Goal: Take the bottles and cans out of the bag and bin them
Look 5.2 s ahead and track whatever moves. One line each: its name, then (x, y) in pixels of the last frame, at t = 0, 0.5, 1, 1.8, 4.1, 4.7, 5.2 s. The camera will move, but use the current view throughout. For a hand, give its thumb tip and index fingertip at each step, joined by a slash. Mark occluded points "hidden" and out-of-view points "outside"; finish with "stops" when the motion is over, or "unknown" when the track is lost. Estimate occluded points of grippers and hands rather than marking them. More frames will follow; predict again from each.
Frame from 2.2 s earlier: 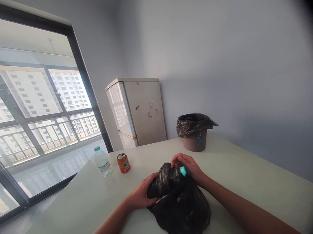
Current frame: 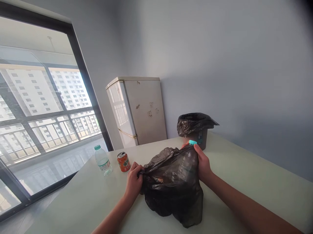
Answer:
black plastic bag: (173, 185) (174, 190) (169, 197) (164, 201) (152, 190) stops
clear plastic bottle with teal cap: (188, 160) (197, 165) (159, 177) (151, 175) (86, 189) (93, 184) (99, 179)
left hand: (139, 176)/(144, 174) (145, 170)/(146, 161) (145, 178)/(155, 174) (144, 189)/(150, 166) (98, 180)/(85, 182) (106, 185)/(94, 186) (112, 181)/(98, 181)
right hand: (195, 144)/(187, 146) (201, 141)/(195, 144) (180, 157)/(177, 154) (173, 191)/(169, 187) (183, 166)/(183, 170) (181, 168)/(182, 171) (180, 168)/(182, 170)

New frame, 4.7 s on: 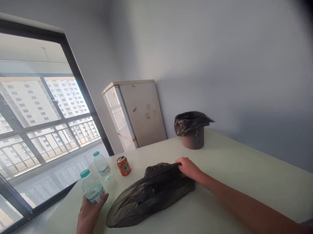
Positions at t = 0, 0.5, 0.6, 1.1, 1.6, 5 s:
black plastic bag: (152, 194) (153, 194) (153, 194) (153, 193) (168, 192) (178, 175)
clear plastic bottle with teal cap: (94, 192) (100, 186) (100, 186) (103, 184) stops
left hand: (107, 191)/(95, 193) (112, 187)/(99, 188) (112, 186)/(95, 187) (108, 194)/(105, 190) (164, 179)/(168, 175) (174, 199)/(168, 182)
right hand: (180, 168)/(182, 171) (180, 168)/(181, 170) (179, 167)/(179, 168) (178, 161)/(180, 157) (174, 168)/(170, 159) (190, 154)/(186, 154)

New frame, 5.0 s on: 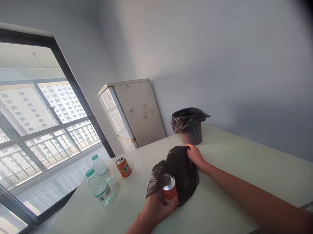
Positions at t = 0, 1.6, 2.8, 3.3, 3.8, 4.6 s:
black plastic bag: (177, 172) (176, 170) (173, 178) (173, 179) (173, 180) (170, 182)
orange soda can: (169, 190) (174, 207) (117, 195) stops
left hand: (173, 196)/(167, 180) (173, 221)/(165, 198) (124, 199)/(115, 203) unknown
right hand: (188, 150)/(184, 151) (189, 150)/(186, 150) (187, 151)/(183, 152) (187, 151)/(182, 152) (185, 152)/(182, 153) (176, 154)/(175, 152)

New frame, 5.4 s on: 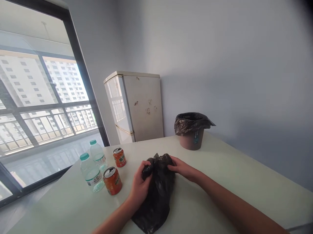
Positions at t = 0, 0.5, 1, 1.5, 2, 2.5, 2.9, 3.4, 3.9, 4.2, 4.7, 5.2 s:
black plastic bag: (157, 192) (167, 172) (158, 192) (155, 183) (138, 193) (158, 187) (170, 175) (165, 202) (164, 199) (160, 196) (164, 184) (161, 171)
left hand: (151, 170)/(151, 167) (144, 176)/(146, 163) (158, 189)/(157, 168) (153, 182)/(153, 162) (158, 186)/(160, 185) (162, 187)/(165, 189) (165, 189)/(163, 194) (154, 172)/(171, 190) (163, 200)/(164, 185) (163, 191)/(163, 188) (169, 189)/(164, 192) (158, 172)/(159, 177)
right hand: (168, 165)/(163, 160) (182, 147)/(180, 145) (167, 188)/(168, 182) (170, 162)/(168, 162) (170, 165)/(170, 167) (166, 186)/(154, 177) (179, 150)/(180, 156) (171, 180)/(162, 184) (170, 189)/(157, 180) (166, 184)/(153, 175) (172, 172)/(168, 174) (167, 173)/(170, 173)

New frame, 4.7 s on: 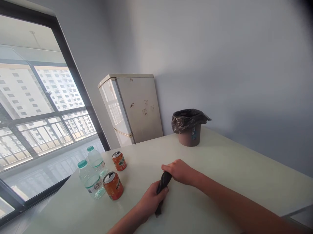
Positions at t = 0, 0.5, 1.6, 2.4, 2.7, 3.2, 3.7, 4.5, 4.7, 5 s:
black plastic bag: (164, 184) (161, 171) (176, 151) (178, 145) (187, 154) (185, 149) (168, 137) (172, 168) (207, 169) (202, 169)
left hand: (169, 189)/(165, 191) (156, 173)/(159, 177) (169, 188)/(165, 185) (168, 193)/(167, 191) (168, 194)/(167, 192) stops
right hand: (172, 171)/(168, 173) (166, 172)/(169, 172) (177, 155)/(173, 151) (195, 137)/(197, 138) (197, 146)/(197, 145) (197, 145)/(197, 144) (193, 139)/(186, 124) (216, 155)/(206, 146) (230, 167)/(224, 158) (223, 170)/(217, 158)

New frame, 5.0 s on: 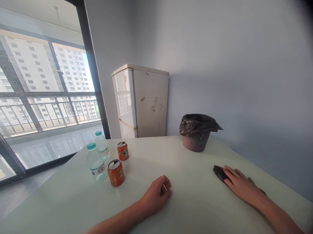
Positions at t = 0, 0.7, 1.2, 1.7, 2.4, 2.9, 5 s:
black plastic bag: (225, 175) (238, 181) stops
clear plastic bottle with teal cap: (97, 163) (97, 163) (97, 163) (97, 163) (97, 163) (97, 163) (116, 115)
small bin with black liner: (197, 133) (197, 133) (197, 133) (197, 133) (196, 133) (182, 142) (157, 151)
left hand: (169, 193)/(169, 190) (168, 195)/(169, 193) (168, 195)/(169, 194) (156, 178)/(164, 178) (129, 150)/(126, 144) (128, 157)/(126, 158) (99, 114)/(91, 100)
right hand: (227, 181)/(221, 168) (199, 151)/(206, 149) (201, 152)/(201, 152) (205, 124)/(208, 115) (201, 125)/(200, 125) (185, 133)/(185, 134) (166, 148)/(167, 150)

